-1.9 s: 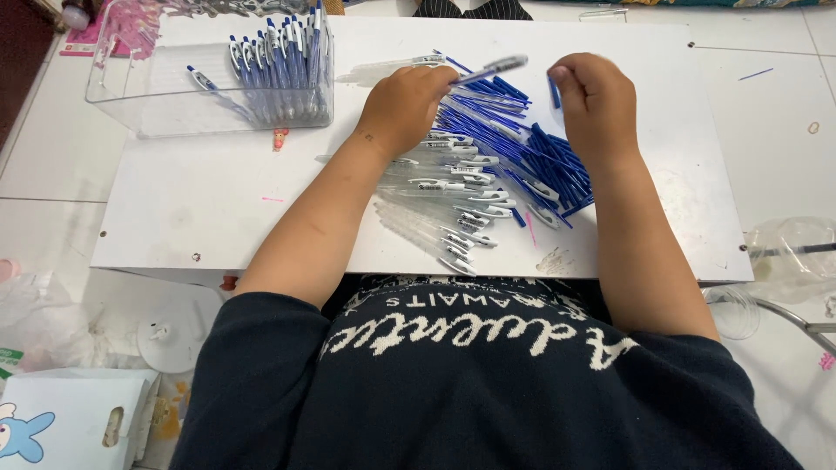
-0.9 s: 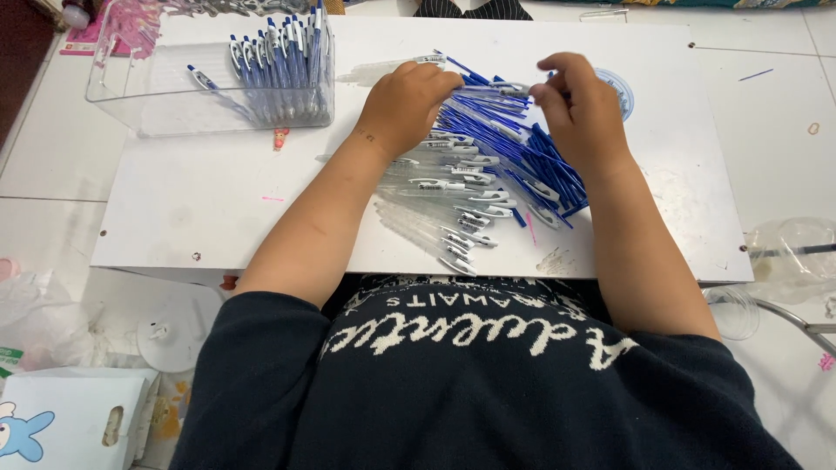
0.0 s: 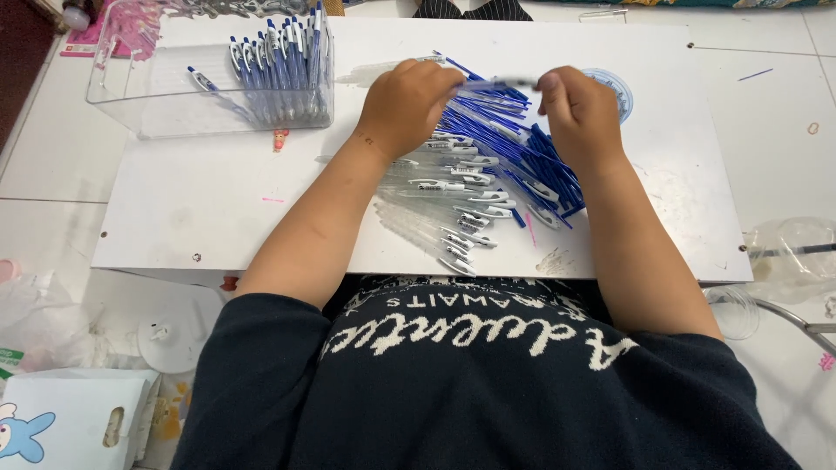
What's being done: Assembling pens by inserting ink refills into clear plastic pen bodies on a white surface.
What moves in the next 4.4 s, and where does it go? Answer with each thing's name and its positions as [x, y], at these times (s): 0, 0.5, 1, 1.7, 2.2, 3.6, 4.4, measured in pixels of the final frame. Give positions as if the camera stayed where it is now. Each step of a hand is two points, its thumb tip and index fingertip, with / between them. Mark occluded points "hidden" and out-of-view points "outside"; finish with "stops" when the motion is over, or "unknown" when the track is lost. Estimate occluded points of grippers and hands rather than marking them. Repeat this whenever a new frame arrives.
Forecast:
clear pen with white clip: [489, 84] [291, 16] [304, 30] hidden hidden hidden hidden
left hand: [453, 89]/[460, 84] [286, 30]/[290, 36] [298, 56]/[293, 61] [427, 117]/[418, 119] [423, 117]/[422, 125] [451, 127]/[440, 127] [449, 138]/[444, 139]
right hand: [548, 74]/[535, 101] [597, 60]/[595, 80] [599, 68]/[596, 94] [585, 103]/[587, 101] [584, 110]/[582, 109] [582, 106]/[590, 108] [590, 118]/[576, 111]

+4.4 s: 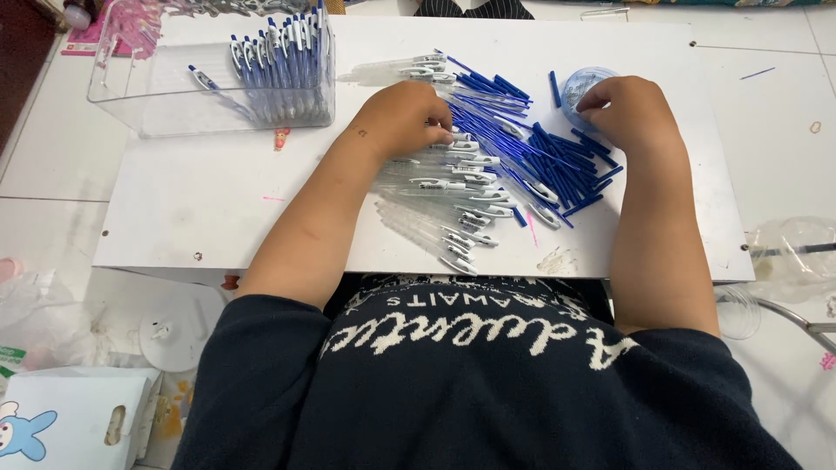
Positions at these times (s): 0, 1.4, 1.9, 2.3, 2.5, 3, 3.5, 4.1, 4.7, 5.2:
clear pen with white clip: [451, 137] [467, 108] [479, 101] [483, 100] [485, 104] [464, 97] [450, 86] [456, 88] [458, 94] [451, 72]
thin blue ink refill: hidden hidden hidden hidden hidden hidden [497, 133] [490, 93] [495, 94] [475, 59]
left hand: [450, 137]/[444, 137] [474, 111]/[466, 108] [485, 106]/[492, 94] [483, 106]/[496, 90] [481, 110]/[499, 97] [468, 93]/[489, 82] [459, 84]/[462, 79] [464, 90]/[468, 75] [462, 93]/[467, 96] [457, 75]/[466, 53]
right hand: [592, 116]/[578, 109] [531, 92]/[517, 85] [514, 98]/[499, 90] [504, 104]/[494, 93] [502, 107]/[497, 100] [511, 99]/[511, 92] [498, 140]/[505, 137] [520, 102]/[515, 106] [529, 94]/[519, 92] [568, 68]/[575, 41]

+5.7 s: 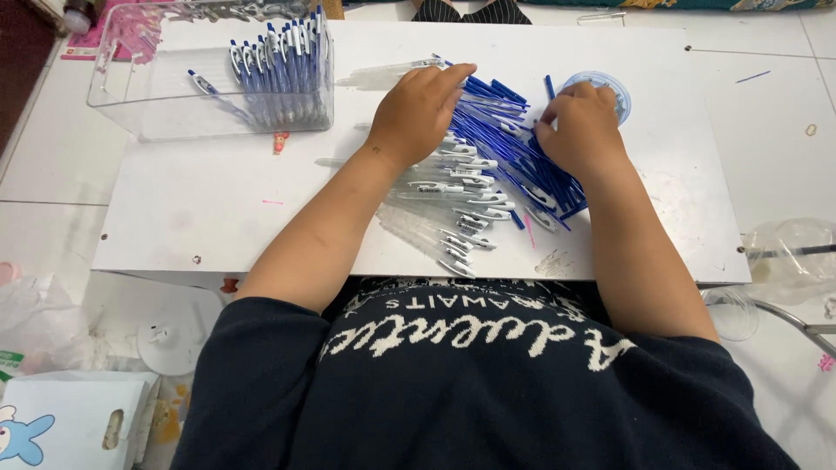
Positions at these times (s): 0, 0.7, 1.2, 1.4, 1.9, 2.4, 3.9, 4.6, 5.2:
clear pen with white clip: [457, 86] [481, 111] [483, 112] [477, 102] [470, 75] [294, 16] hidden hidden hidden
clear pen with white clip: hidden hidden hidden hidden hidden hidden [438, 130] [447, 138] [483, 108]
left hand: [457, 95]/[472, 70] [482, 120]/[495, 97] [482, 121]/[489, 112] [476, 110]/[484, 96] [472, 78]/[474, 80] [310, 13]/[292, 11] [443, 122]/[439, 125] [454, 143]/[456, 143] [484, 115]/[491, 101]
right hand: [540, 123]/[544, 124] [505, 113]/[500, 109] [508, 105]/[512, 95] [523, 97]/[527, 104] [537, 81]/[526, 79] [581, 68]/[578, 67] [611, 113]/[596, 112] [570, 92]/[563, 87] [504, 107]/[499, 101]

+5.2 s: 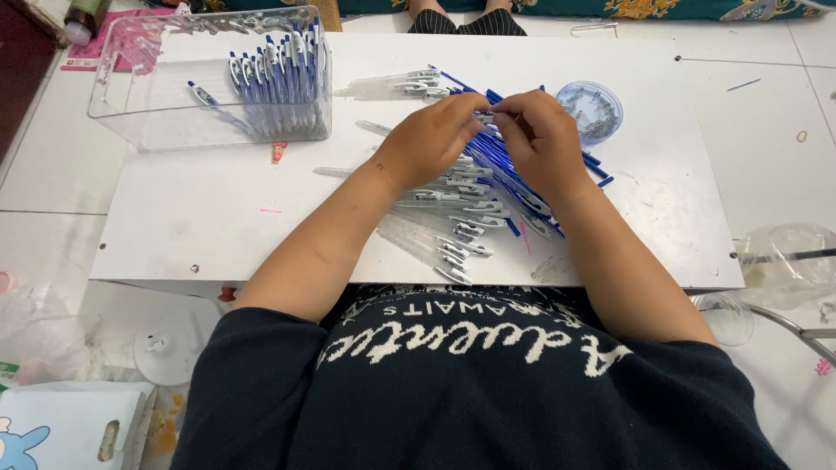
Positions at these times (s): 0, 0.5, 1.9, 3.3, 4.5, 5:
clear pen with white clip: [479, 117] [479, 112] [455, 95] [457, 103] [468, 120] [448, 88]
thin blue ink refill: hidden hidden [492, 140] [489, 109] [492, 116] [469, 78]
left hand: [480, 124]/[487, 111] [476, 121]/[488, 104] [456, 104]/[469, 86] [456, 108]/[470, 92] [467, 124]/[482, 115] [447, 92]/[453, 84]
right hand: [500, 116]/[495, 110] [503, 114]/[500, 114] [498, 149]/[500, 148] [516, 110]/[512, 113] [514, 108]/[507, 114] [545, 109]/[550, 113]

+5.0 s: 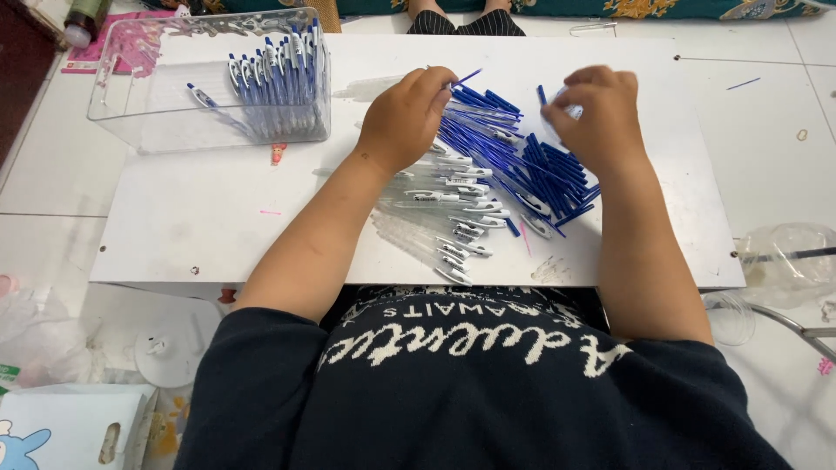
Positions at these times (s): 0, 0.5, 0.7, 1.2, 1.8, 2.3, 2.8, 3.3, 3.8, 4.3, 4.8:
clear pen with white clip: [447, 87] [452, 98] [456, 101] [480, 121] [479, 129] [476, 120] [439, 64] [289, 9] [291, 33] hidden hidden
left hand: [445, 92]/[452, 84] [458, 109]/[465, 77] [459, 112]/[473, 79] [474, 124]/[486, 114] [479, 133]/[492, 117] [477, 126]/[485, 111] [434, 72]/[450, 60] [288, 35]/outside [282, 57]/[266, 13] [396, 59]/[393, 40] [425, 126]/[428, 121]
right hand: [544, 108]/[549, 112] [537, 136]/[537, 137] [531, 122]/[532, 119] [497, 117]/[491, 118] [492, 125]/[494, 119] [509, 106]/[505, 121] [546, 82]/[543, 67] [594, 69]/[600, 60] [612, 77]/[621, 59] [585, 112]/[597, 108] [593, 121]/[597, 115]

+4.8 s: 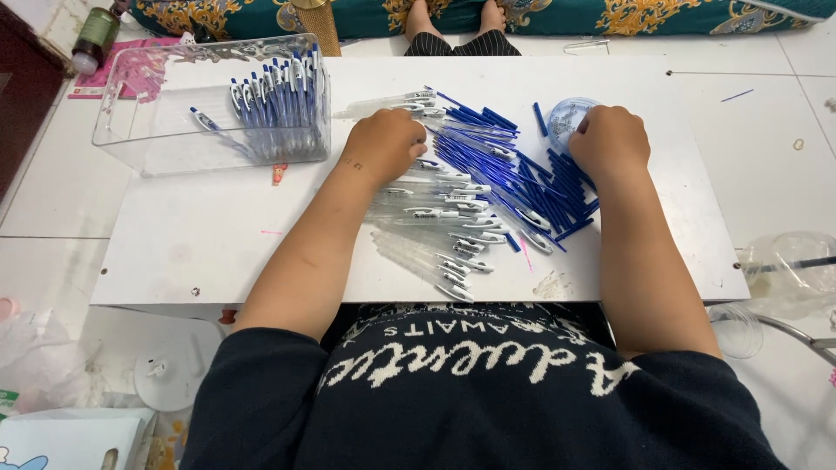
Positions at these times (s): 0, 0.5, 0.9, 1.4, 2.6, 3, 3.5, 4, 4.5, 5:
clear pen with white clip: hidden [442, 174] [450, 175] [451, 171] [471, 141] [476, 135] [431, 109] [433, 114] [439, 127] [451, 139]
thin blue ink refill: hidden hidden hidden hidden hidden hidden [482, 159] [475, 136] [478, 129] [482, 135]
left hand: [420, 147]/[423, 142] [451, 168]/[443, 161] [450, 173]/[455, 167] [443, 167]/[441, 177] [467, 144]/[477, 130] [475, 159]/[486, 142] [438, 128]/[452, 115] [432, 120]/[432, 125] [436, 129]/[442, 130] [455, 147]/[459, 135]
right hand: [581, 138]/[585, 133] [585, 134]/[586, 132] [589, 120]/[594, 118] [573, 122]/[574, 121] [490, 141]/[481, 128] [487, 143]/[479, 124] [491, 171]/[496, 169] [504, 139]/[504, 148] [521, 126]/[518, 133] [515, 120]/[516, 133]

